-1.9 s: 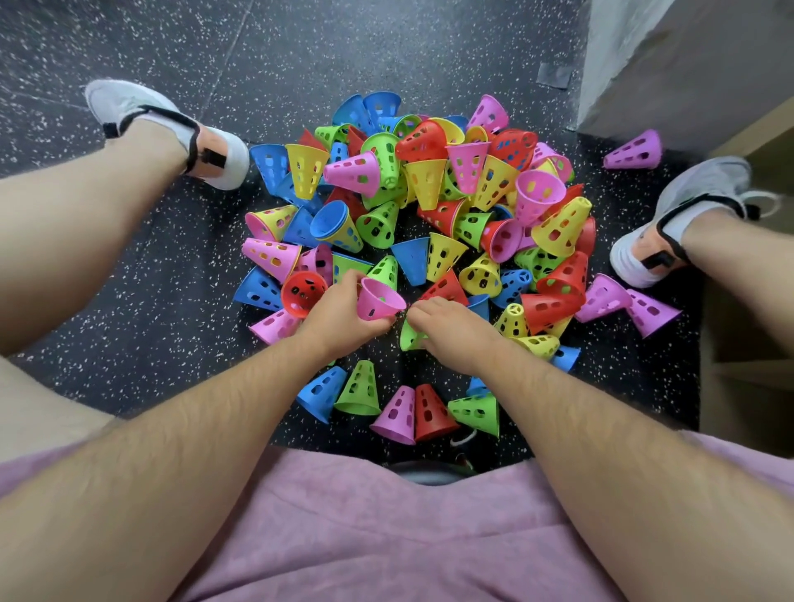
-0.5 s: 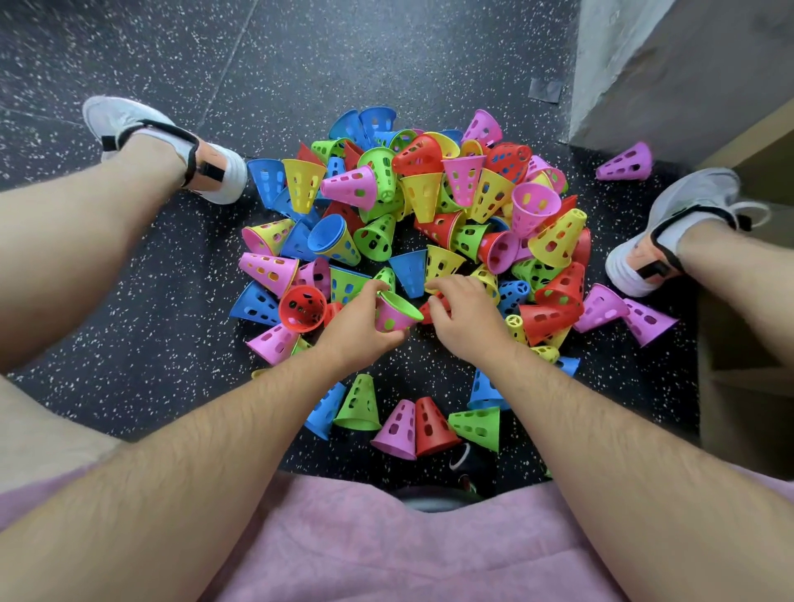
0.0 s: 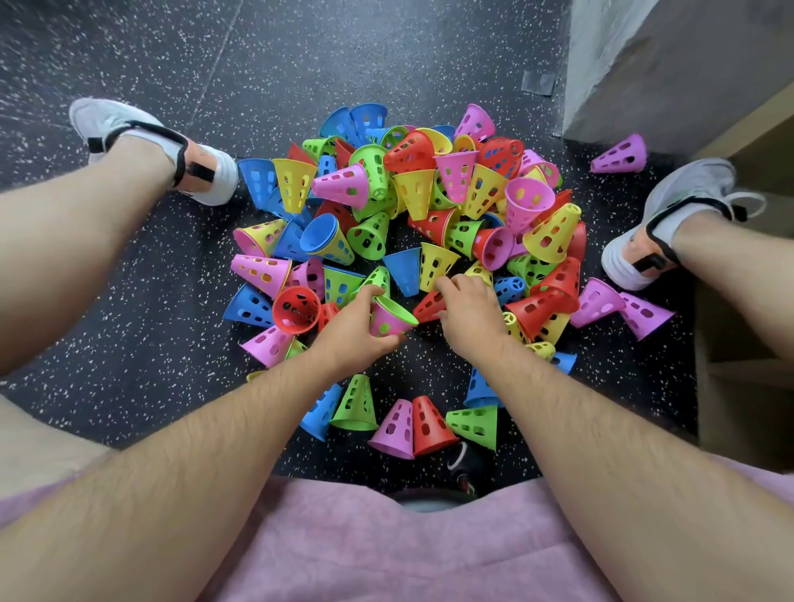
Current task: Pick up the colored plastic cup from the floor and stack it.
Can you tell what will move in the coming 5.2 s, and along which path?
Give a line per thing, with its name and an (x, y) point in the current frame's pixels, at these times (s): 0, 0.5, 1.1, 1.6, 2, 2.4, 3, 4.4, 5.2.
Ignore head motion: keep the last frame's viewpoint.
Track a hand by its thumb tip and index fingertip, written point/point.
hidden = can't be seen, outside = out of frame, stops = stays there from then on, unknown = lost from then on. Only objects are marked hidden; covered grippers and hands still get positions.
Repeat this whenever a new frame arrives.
pink cup, base of cup stack: (387, 321) (388, 323) (396, 332) (389, 349) (387, 364) (387, 361) (414, 367) (422, 367) (435, 397)
red plastic cup: (429, 307) (424, 291) (406, 320) (398, 338) (395, 357) (396, 356) hidden hidden hidden
red plastic cup: (431, 427) (431, 427) (431, 427) (431, 427) (424, 433) (447, 377) (425, 354) (432, 353) hidden
blue plastic cup: (480, 390) (480, 390) (480, 390) (480, 390) (480, 390) (480, 390) (480, 390) (474, 367) (452, 385)
left hand: (398, 335)/(382, 288) (400, 336)/(383, 288) (410, 351)/(396, 296) (400, 368)/(390, 317) (394, 388)/(388, 336) (392, 386)/(387, 333) (422, 388)/(423, 331) (430, 388)/(426, 333) (439, 417)/(447, 355)
right hand: (445, 309)/(437, 286) (434, 281)/(432, 280) (425, 334)/(416, 301) (425, 398)/(435, 376) (429, 448)/(418, 420) (458, 359)/(452, 352) (456, 349)/(443, 343) (485, 368)/(491, 370) (470, 384)/(481, 374)

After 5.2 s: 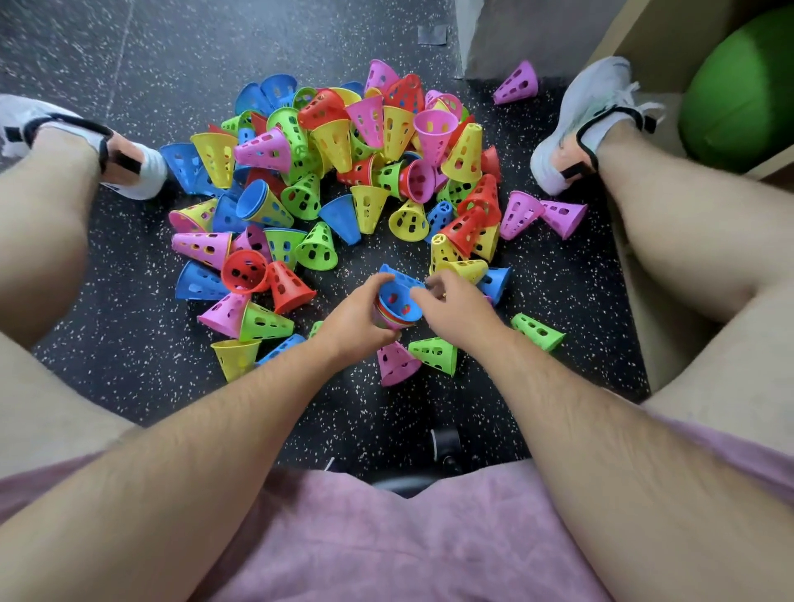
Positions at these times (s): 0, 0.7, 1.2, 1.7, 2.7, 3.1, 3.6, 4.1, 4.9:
pink cup, base of cup stack: (388, 317) (380, 333) (381, 331) (380, 327) (360, 326) (376, 321) (374, 325) (367, 334) (382, 332)
blue plastic cup: (399, 299) (381, 336) (383, 339) hidden hidden hidden hidden hidden hidden
green plastic cup: (434, 355) (433, 360) (405, 286) (384, 306) (366, 306) hidden hidden hidden hidden
pink plastic cup: (397, 364) (397, 364) (397, 364) (397, 364) (422, 293) (387, 301) (378, 310) (372, 321) hidden
yellow plastic cup: (464, 271) (464, 271) (464, 271) (464, 271) (464, 271) (440, 293) (413, 319) (417, 347) (389, 320)
left hand: (396, 333)/(392, 277) (386, 347)/(381, 290) (384, 348)/(380, 287) (403, 342)/(384, 288) (373, 340)/(351, 287) (391, 338)/(380, 291) (402, 338)/(376, 297) (397, 347)/(371, 306) (412, 349)/(389, 309)
right hand: (413, 289)/(425, 286) (450, 354)/(465, 350) (425, 285)/(427, 286) (398, 313)/(389, 308) (392, 305)/(431, 291) (373, 313)/(389, 280) (418, 296)/(418, 299) (406, 335)/(415, 319) (409, 314)/(406, 301)

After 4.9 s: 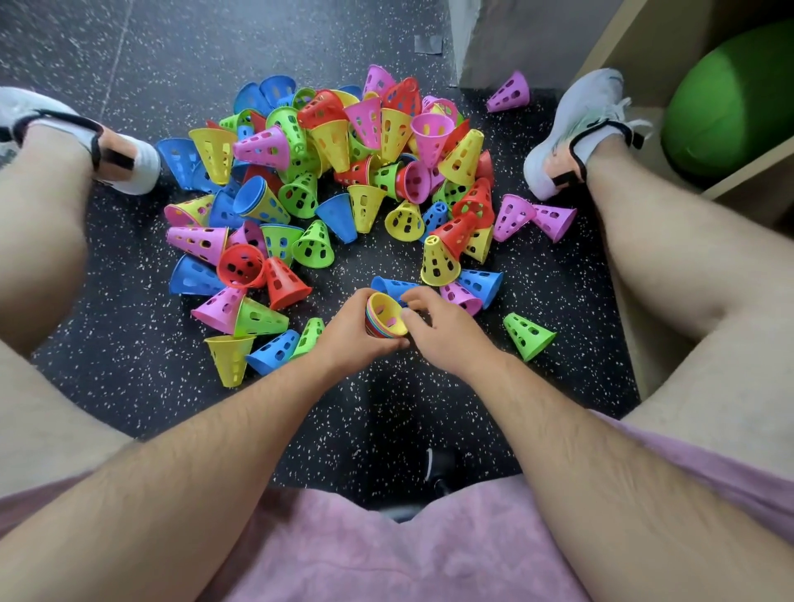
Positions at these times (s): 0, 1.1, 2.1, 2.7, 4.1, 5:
pink cup, base of cup stack: (378, 326) (431, 311) (402, 321) (382, 319) (301, 281) (269, 299)
yellow plastic cup: (386, 314) (439, 300) hidden hidden hidden hidden
green plastic cup: (527, 335) (479, 266) (412, 310) (390, 313) hidden hidden
pink plastic cup: (460, 298) (460, 298) (449, 299) (393, 283) hidden hidden
blue plastic cup: (391, 288) (391, 288) (391, 288) (391, 288) (288, 261) (249, 289)
green plastic cup: (309, 336) (309, 336) (309, 336) (309, 336) (309, 336) (321, 318)
left hand: (408, 343)/(386, 304) (461, 334)/(439, 292) (428, 340)/(409, 303) (403, 336)/(385, 302) (338, 290)/(307, 263) (305, 305)/(266, 279)
right hand: (406, 308)/(403, 296) (502, 271)/(489, 270) (460, 300)/(463, 307) (416, 285)/(410, 280) (321, 267)/(317, 263) (324, 340)/(337, 298)

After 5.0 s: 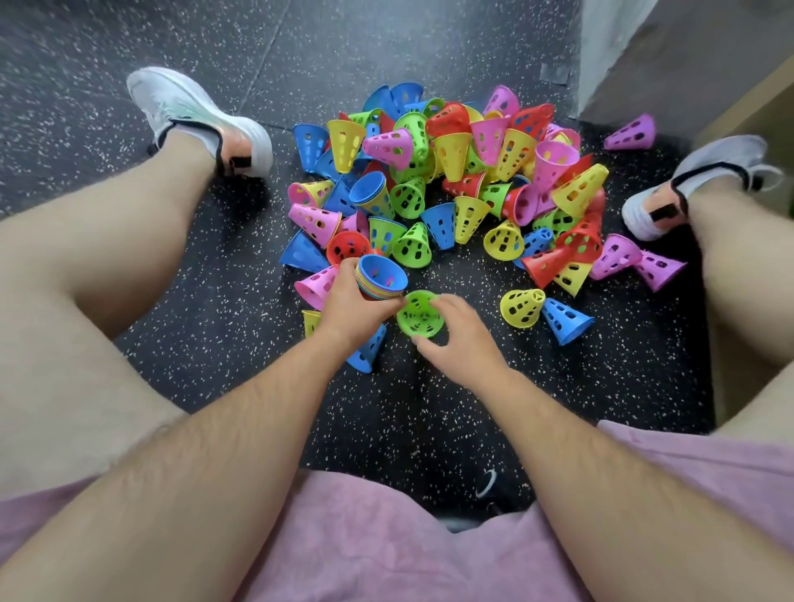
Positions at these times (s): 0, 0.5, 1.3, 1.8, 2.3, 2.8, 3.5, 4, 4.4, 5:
pink cup, base of cup stack: (375, 287) (381, 299) (379, 311) (381, 315) (375, 314) (296, 331) (306, 338) (330, 328) (328, 329) (338, 333)
green plastic cup: (419, 315) (422, 256) (386, 299) (388, 303) hidden hidden hidden hidden hidden hidden
blue plastic cup: (367, 351) (367, 351) (407, 351) (449, 289) (387, 300) (296, 317) (306, 325) hidden hidden hidden
yellow plastic cup: (310, 323) (310, 323) (310, 323) (310, 323) (310, 323) (336, 325) (348, 284) (337, 314) (336, 317) (345, 318)
green plastic cup: (339, 301) (339, 301) (339, 301) (339, 301) (339, 301) hidden hidden (359, 283) (359, 293) (392, 318)
left hand: (406, 300)/(376, 268) (404, 316)/(380, 278) (406, 331)/(379, 293) (403, 335)/(379, 298) (395, 335)/(375, 304) (325, 340)/(285, 322) (333, 349)/(293, 330) (355, 343)/(321, 323) (354, 343)/(319, 323) (362, 348)/(328, 325)
right hand: (416, 337)/(433, 300) (420, 257)/(439, 238) (434, 356)/(415, 364) (428, 288)/(459, 283) (378, 301)/(380, 283) (330, 314)/(326, 307) (361, 286)/(359, 287) (358, 293)/(349, 283) (367, 297)/(350, 278) (390, 299)/(393, 294)

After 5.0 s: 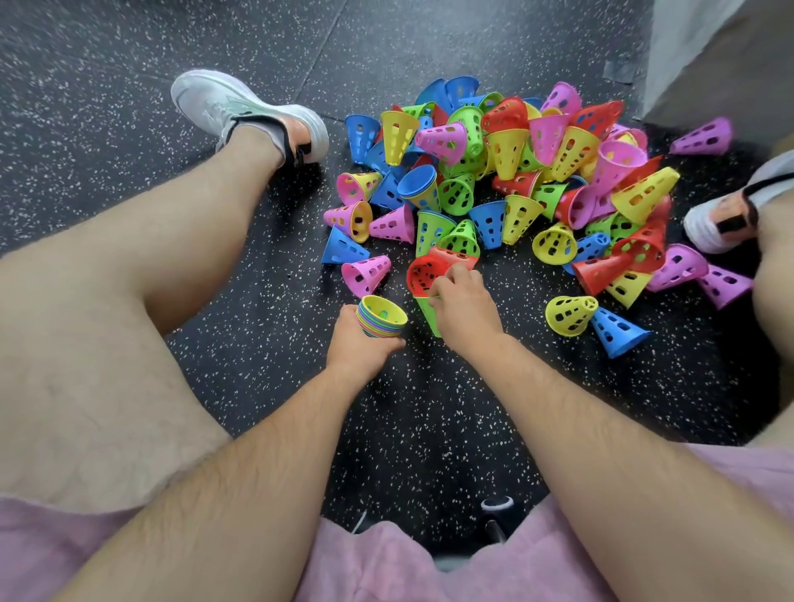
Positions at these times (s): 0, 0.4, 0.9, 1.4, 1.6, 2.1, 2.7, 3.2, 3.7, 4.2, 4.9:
pink cup, base of cup stack: (378, 325) (402, 325) (383, 328) (374, 329) (375, 328) (389, 320) (403, 302) (421, 288) (414, 292) (395, 302) (482, 278)
yellow plastic cup: (383, 312) (407, 313) hidden hidden hidden hidden hidden hidden hidden hidden hidden
green plastic cup: (429, 315) (429, 278) (387, 315) (377, 317) (380, 315) (386, 307) hidden hidden hidden hidden hidden
red plastic cup: (426, 276) (426, 276) (399, 297) (386, 289) (401, 276) (414, 301) (426, 267) (455, 244) (440, 260) (419, 275) hidden
red plastic cup: (457, 259) (457, 259) (457, 259) (457, 259) (457, 259) (457, 259) (435, 256) (446, 232) (436, 242) (436, 252) (536, 250)
left hand: (402, 343)/(369, 317) (426, 346)/(397, 319) (406, 349)/(377, 328) (398, 348)/(365, 327) (403, 347)/(368, 326) (417, 341)/(391, 316) (428, 322)/(399, 293) (435, 321)/(420, 297) (428, 327)/(402, 291) (415, 335)/(385, 308) (497, 307)/(484, 270)
right hand: (434, 295)/(436, 290) (450, 274)/(448, 271) (424, 307)/(409, 304) (415, 312)/(404, 287) (398, 303)/(422, 272) (404, 301)/(412, 284) (445, 274)/(437, 288) (446, 278)/(437, 267) (445, 275)/(429, 286) (440, 283)/(422, 272) (497, 276)/(505, 250)

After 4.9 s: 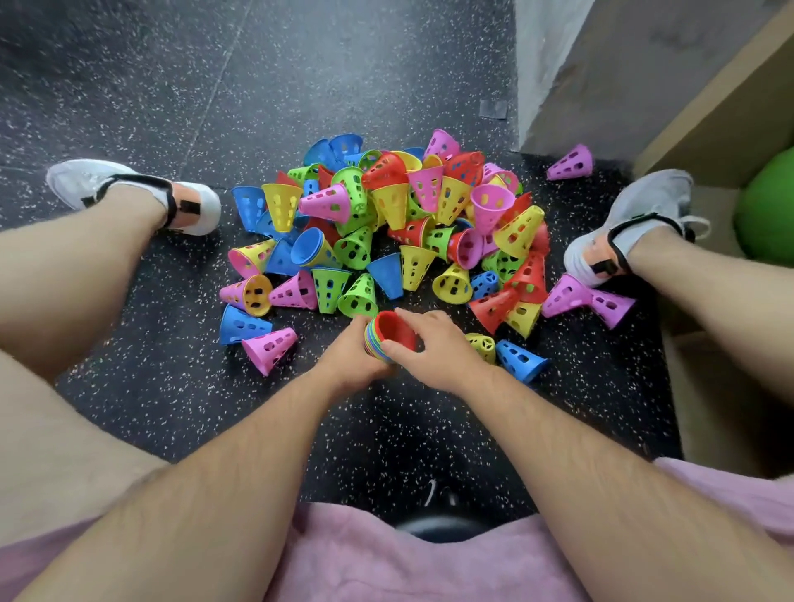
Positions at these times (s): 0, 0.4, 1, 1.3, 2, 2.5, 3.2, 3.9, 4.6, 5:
pink cup, base of cup stack: (378, 340) (428, 348) (407, 354) (409, 360) (396, 352) (422, 345) (451, 353) (433, 337) (437, 341) (433, 336)
red plastic cup: (395, 331) (453, 338) (437, 344) (435, 353) (416, 345) hidden hidden hidden hidden hidden
yellow plastic cup: (481, 348) (472, 352) (452, 367) (444, 365) (459, 300) (431, 334) (460, 344) hidden hidden hidden
blue plastic cup: (521, 361) (521, 361) (521, 361) (521, 361) (521, 361) (521, 361) (516, 358) (446, 324) (448, 330) (443, 325)
red plastic cup: (493, 309) (493, 309) (493, 309) (493, 309) (493, 309) (493, 309) (493, 309) (493, 309) (485, 302) (481, 293)
left hand: (394, 369)/(381, 330) (438, 377)/(425, 340) (421, 383)/(405, 342) (421, 391)/(406, 349) (410, 380)/(391, 348) (430, 374)/(418, 336) (460, 382)/(448, 343) (446, 367)/(434, 334) (452, 370)/(433, 335) (443, 367)/(429, 331)
right hand: (385, 343)/(397, 309) (489, 333)/(491, 341) (446, 345)/(471, 360) (448, 348)/(464, 349) (482, 310)/(480, 312) (469, 333)/(469, 327) (542, 361)/(537, 367) (460, 336)/(457, 331) (488, 313)/(491, 308) (513, 285)/(506, 279)

